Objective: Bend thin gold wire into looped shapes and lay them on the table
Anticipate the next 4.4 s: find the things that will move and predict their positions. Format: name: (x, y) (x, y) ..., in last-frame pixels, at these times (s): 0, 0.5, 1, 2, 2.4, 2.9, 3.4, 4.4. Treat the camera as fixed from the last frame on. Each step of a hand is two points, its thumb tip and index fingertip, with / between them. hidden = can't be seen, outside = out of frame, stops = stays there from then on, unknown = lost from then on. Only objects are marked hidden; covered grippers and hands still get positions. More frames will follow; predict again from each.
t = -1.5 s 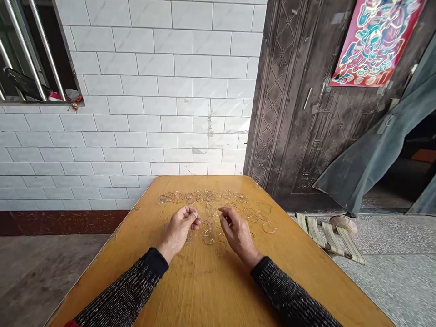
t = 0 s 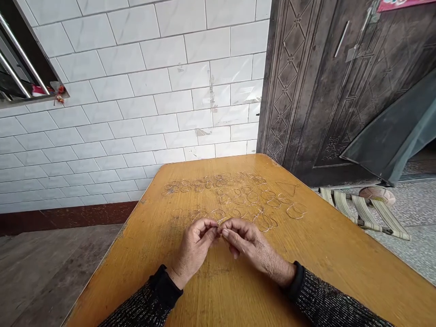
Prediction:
thin gold wire: (220, 225) (222, 221) (228, 231) (224, 228) (223, 228) (221, 230) (220, 231) (224, 221)
left hand: (219, 229)/(220, 230) (214, 225)/(211, 225) (211, 226)/(213, 227) (196, 212)/(191, 211) (186, 207)/(184, 208) (183, 214)/(181, 208) (179, 211)/(177, 205) (215, 223)/(210, 219)
right hand: (222, 229)/(223, 239) (234, 213)/(232, 220) (235, 214)/(233, 221) (237, 213)/(236, 218) (240, 212)/(239, 216) (238, 212)/(238, 218) (236, 214)/(237, 221) (235, 211)/(234, 217)

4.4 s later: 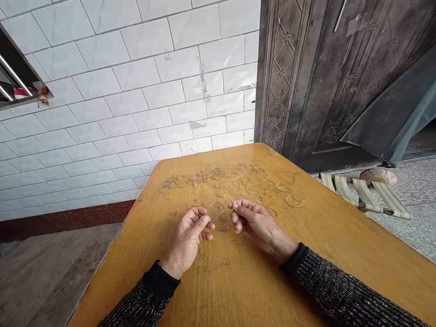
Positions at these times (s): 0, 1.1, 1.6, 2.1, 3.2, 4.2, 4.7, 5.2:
thin gold wire: (220, 215) (219, 215) (219, 216) (218, 219) (220, 236) (219, 245) (217, 248) (217, 217)
left hand: (210, 219)/(207, 214) (215, 225)/(218, 218) (215, 225)/(220, 220) (215, 224)/(219, 225) (222, 232)/(219, 243) (218, 248)/(221, 257) (216, 247)/(218, 256) (206, 218)/(209, 217)
right hand: (231, 205)/(231, 211) (222, 221)/(224, 226) (219, 226)/(223, 232) (219, 232)/(222, 234) (232, 208)/(228, 209) (231, 226)/(218, 219) (232, 233)/(216, 233) (226, 216)/(226, 207)

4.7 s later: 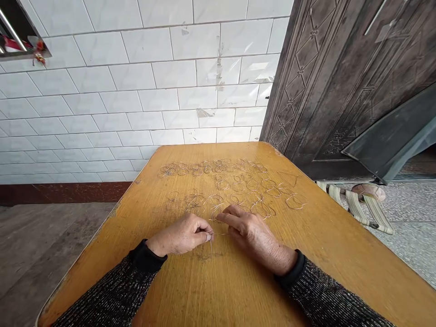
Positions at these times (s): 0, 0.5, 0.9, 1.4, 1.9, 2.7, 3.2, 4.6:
thin gold wire: (213, 238) (217, 208) (217, 210) (218, 210) (216, 222) (216, 223) (213, 215) (216, 217)
left hand: (212, 237)/(213, 245) (206, 207)/(208, 207) (213, 208)/(210, 210) (211, 208)/(210, 210) (216, 220)/(215, 224) (216, 217)/(213, 219) (208, 208)/(205, 213) (213, 213)/(209, 220)
right hand: (230, 225)/(214, 223) (227, 207)/(227, 199) (219, 209)/(220, 205) (224, 208)/(218, 204) (230, 225)/(217, 221) (229, 226)/(220, 227) (219, 217)/(217, 214) (220, 213)/(220, 220)

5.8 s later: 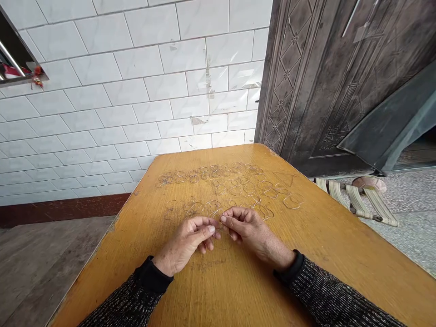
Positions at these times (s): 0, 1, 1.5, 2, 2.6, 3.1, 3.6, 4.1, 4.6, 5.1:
thin gold wire: (218, 223) (217, 228) (220, 231) (223, 235) (222, 233) (220, 232) (222, 230) (222, 232) (219, 234) (226, 235)
left hand: (215, 227)/(218, 227) (217, 230)/(214, 230) (216, 229)/(215, 233) (217, 233)/(214, 236) (216, 229)/(215, 233) (225, 247)/(214, 235) (227, 239)/(214, 236) (227, 238)/(216, 236) (216, 230)/(216, 233) (210, 224)/(212, 237)
right hand: (219, 216)/(225, 227) (216, 230)/(220, 233) (221, 222)/(228, 230) (221, 223)/(226, 230) (222, 218)/(229, 227) (221, 217)/(229, 227) (223, 215)/(231, 224) (223, 216)/(232, 226) (218, 232)/(224, 240) (228, 256)/(233, 263)

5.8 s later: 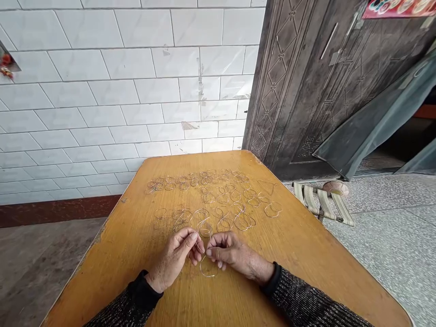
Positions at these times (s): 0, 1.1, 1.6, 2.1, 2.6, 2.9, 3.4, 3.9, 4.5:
thin gold wire: (206, 259) (210, 255) (211, 256) (209, 248) (208, 249) (207, 248) (206, 247) (213, 258) (210, 255)
left hand: (198, 234)/(201, 247) (211, 247)/(208, 250) (208, 243)/(207, 250) (207, 243)/(203, 245) (204, 242)/(203, 239) (202, 238)/(202, 239) (203, 239)/(202, 243) (212, 248)/(209, 254) (210, 251)/(211, 257)
right hand: (204, 253)/(210, 257) (208, 246)/(213, 250) (208, 249)/(212, 250) (215, 233)/(216, 247) (210, 242)/(216, 250) (209, 243)/(215, 251) (207, 242)/(215, 250) (212, 237)/(214, 241) (212, 243)/(210, 246)

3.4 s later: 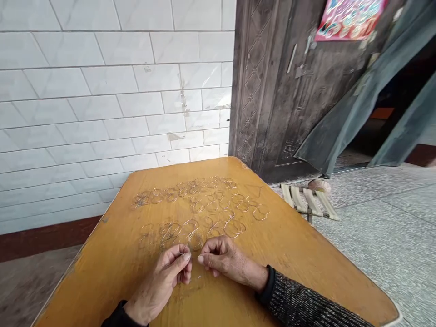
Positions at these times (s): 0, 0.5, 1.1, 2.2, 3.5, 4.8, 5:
thin gold wire: (195, 263) (202, 274) (199, 271) (201, 266) (198, 248) (209, 235) (211, 234)
left hand: (191, 254)/(191, 259) (201, 263)/(199, 270) (198, 266)/(200, 274) (200, 273)/(197, 268) (192, 257)/(188, 250) (172, 239)/(172, 239) (171, 238)/(172, 238)
right hand: (195, 257)/(205, 265) (199, 250)/(203, 254) (199, 257)/(198, 261) (200, 249)/(207, 256) (205, 232)/(211, 245) (242, 198)/(240, 206) (245, 197)/(242, 204)

